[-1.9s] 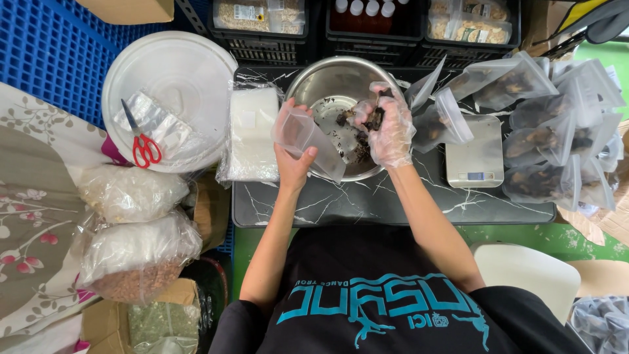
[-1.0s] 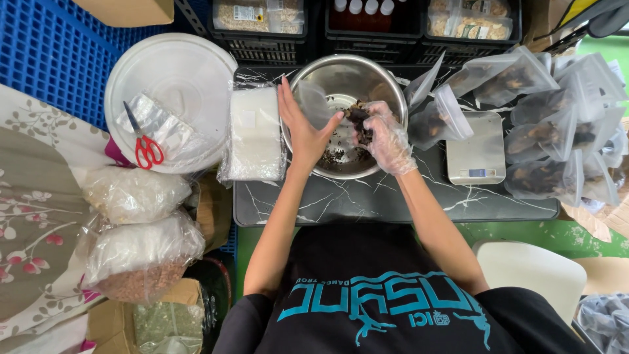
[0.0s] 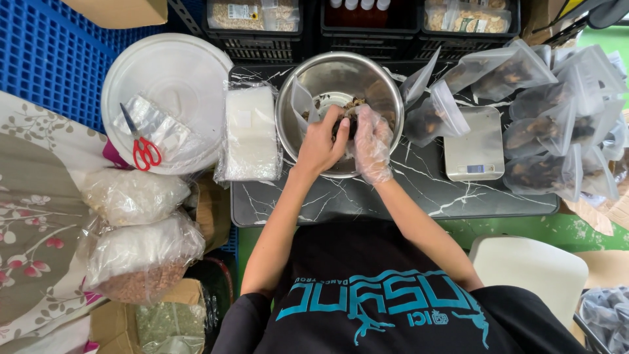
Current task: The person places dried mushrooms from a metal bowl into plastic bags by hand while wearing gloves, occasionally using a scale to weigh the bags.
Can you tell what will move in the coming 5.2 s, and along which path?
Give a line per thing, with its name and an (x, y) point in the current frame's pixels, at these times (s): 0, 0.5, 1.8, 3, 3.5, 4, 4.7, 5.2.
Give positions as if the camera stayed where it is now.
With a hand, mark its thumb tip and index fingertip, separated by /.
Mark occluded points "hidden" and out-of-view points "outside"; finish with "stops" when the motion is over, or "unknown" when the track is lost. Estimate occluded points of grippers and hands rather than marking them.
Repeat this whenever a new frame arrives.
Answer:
frosted plastic zip bag: (304, 103) (304, 103) (304, 103) (345, 136) (314, 113) (313, 121) (319, 141) (337, 162)
clump of dark dried mushrooms: (347, 121) (347, 128) (362, 102) (380, 141) (380, 141) (353, 106) (355, 115) (375, 137)
left hand: (347, 120)/(348, 122) (347, 128)/(347, 128) (310, 136)/(281, 79) (333, 115)/(358, 63) (271, 72)/(315, 43) (268, 77)/(316, 54) (261, 98)/(326, 72) (291, 105)/(364, 116)
right hand: (359, 107)/(352, 111) (359, 107)/(354, 119) (366, 91)/(366, 92) (367, 101)/(356, 109) (352, 124)/(348, 121) (342, 142)/(337, 121) (341, 104)/(335, 84) (337, 112)/(333, 111)

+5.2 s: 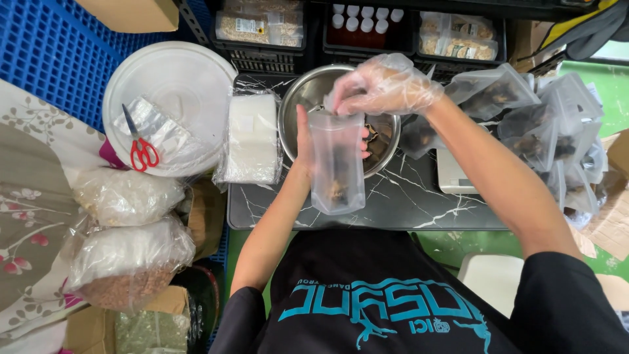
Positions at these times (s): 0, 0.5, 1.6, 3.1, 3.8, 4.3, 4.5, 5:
frosted plastic zip bag: (337, 162) (342, 178) (359, 200) (337, 125) (332, 108) (340, 114) (334, 112) (342, 110)
left hand: (295, 106)/(364, 120) (315, 117)/(374, 131) (357, 172)/(364, 169) (296, 147)/(315, 128) (346, 112)/(327, 107) (346, 124)/(335, 124) (327, 110)/(330, 125) (345, 126)/(350, 126)
right hand: (340, 113)/(336, 112) (344, 155)/(360, 152) (372, 179)/(356, 176) (362, 146)/(352, 144) (352, 174)/(353, 139) (348, 195)/(355, 136) (347, 180)/(350, 139) (335, 174)/(353, 132)

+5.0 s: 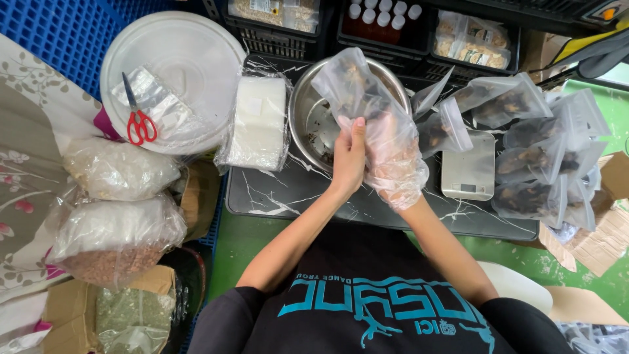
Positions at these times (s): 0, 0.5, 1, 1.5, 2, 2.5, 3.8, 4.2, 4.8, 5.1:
frosted plastic zip bag: (360, 100) (362, 99) (363, 94) (372, 102) (365, 96) (371, 106) (376, 113) (322, 129) (326, 132) (328, 129)
left hand: (361, 117)/(364, 118) (366, 117)/(371, 116) (367, 117)/(372, 116) (369, 108)/(377, 112) (352, 113)/(353, 139) (349, 114)/(354, 137) (379, 152)/(372, 79) (307, 82)/(344, 94) (313, 92)/(350, 106) (309, 83)/(352, 95)
right hand: (344, 166)/(367, 124) (346, 163)/(360, 118) (346, 158)/(353, 111) (344, 162)/(347, 120) (374, 146)/(374, 142) (370, 161)/(381, 150) (370, 116)/(374, 130) (367, 158)/(364, 152) (352, 157)/(356, 144) (344, 145)/(350, 140)

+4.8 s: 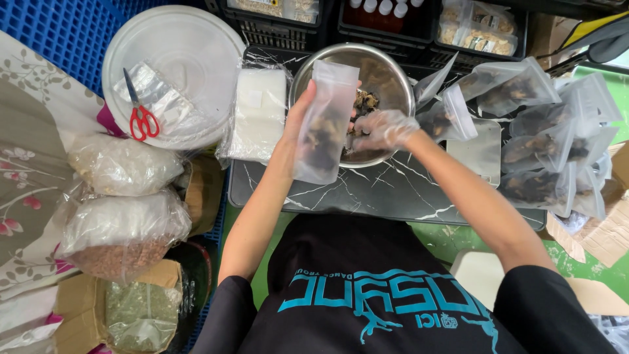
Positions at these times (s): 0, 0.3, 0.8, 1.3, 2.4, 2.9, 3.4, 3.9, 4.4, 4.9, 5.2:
frosted plastic zip bag: (325, 123) (328, 120) (340, 148) (342, 128) (345, 86) (332, 78) (334, 84) (318, 78) (314, 76) (302, 93) (311, 139)
left hand: (312, 82)/(350, 96) (307, 73)/(352, 85) (350, 98)/(393, 133) (333, 93)/(374, 121) (356, 88)/(351, 75) (348, 89)/(348, 75) (338, 80)/(339, 64) (280, 68)/(308, 58) (257, 65)/(290, 58) (339, 120)/(289, 72) (343, 154)/(296, 104)
right hand: (353, 148)/(357, 136) (345, 137)/(351, 132) (374, 98)/(354, 86) (371, 117)/(369, 112) (347, 141)/(360, 85) (330, 140)/(338, 70) (321, 141)/(324, 92) (355, 123)/(347, 110) (349, 90)/(342, 86) (331, 94)/(314, 88) (328, 106)/(324, 100)

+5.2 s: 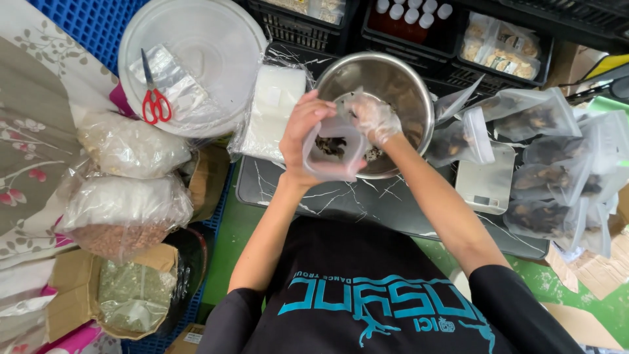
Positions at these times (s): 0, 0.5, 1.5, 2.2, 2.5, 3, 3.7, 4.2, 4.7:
frosted plastic zip bag: (334, 148) (337, 154) (356, 175) (345, 170) (345, 149) (345, 85) (340, 76) (345, 79) (348, 89)
left hand: (364, 165)/(324, 112) (304, 112)/(376, 116) (358, 121)/(412, 143) (352, 98)/(405, 159) (333, 76)/(410, 115) (294, 91)/(321, 80) (324, 67)/(337, 68) (333, 68)/(345, 72) (305, 94)/(314, 86)
right hand: (346, 110)/(343, 103) (369, 74)/(372, 57) (362, 127)/(353, 142) (375, 130)/(342, 110) (390, 136)/(352, 98) (400, 105)/(362, 79) (382, 120)/(375, 117) (385, 120)/(389, 122) (407, 91)/(403, 106)

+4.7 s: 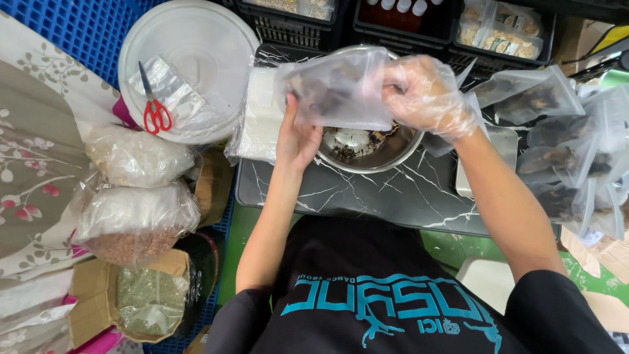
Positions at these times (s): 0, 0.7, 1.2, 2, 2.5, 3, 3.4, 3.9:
frosted plastic zip bag: (334, 88) (328, 138) (316, 155) (345, 177) (356, 196) (353, 192) (359, 186) (366, 194)
left hand: (292, 96)/(302, 88) (347, 156)/(298, 108) (286, 118)/(346, 117) (345, 120)/(380, 130) (355, 134)/(396, 157) (357, 130)/(395, 158) (359, 175)/(365, 182) (371, 175)/(375, 181)
right hand: (392, 86)/(390, 101) (347, 78)/(335, 67) (347, 100)/(341, 99) (327, 137)/(323, 129) (372, 150)/(374, 151) (350, 136)/(362, 139) (368, 154)/(370, 157) (361, 143)/(354, 146)

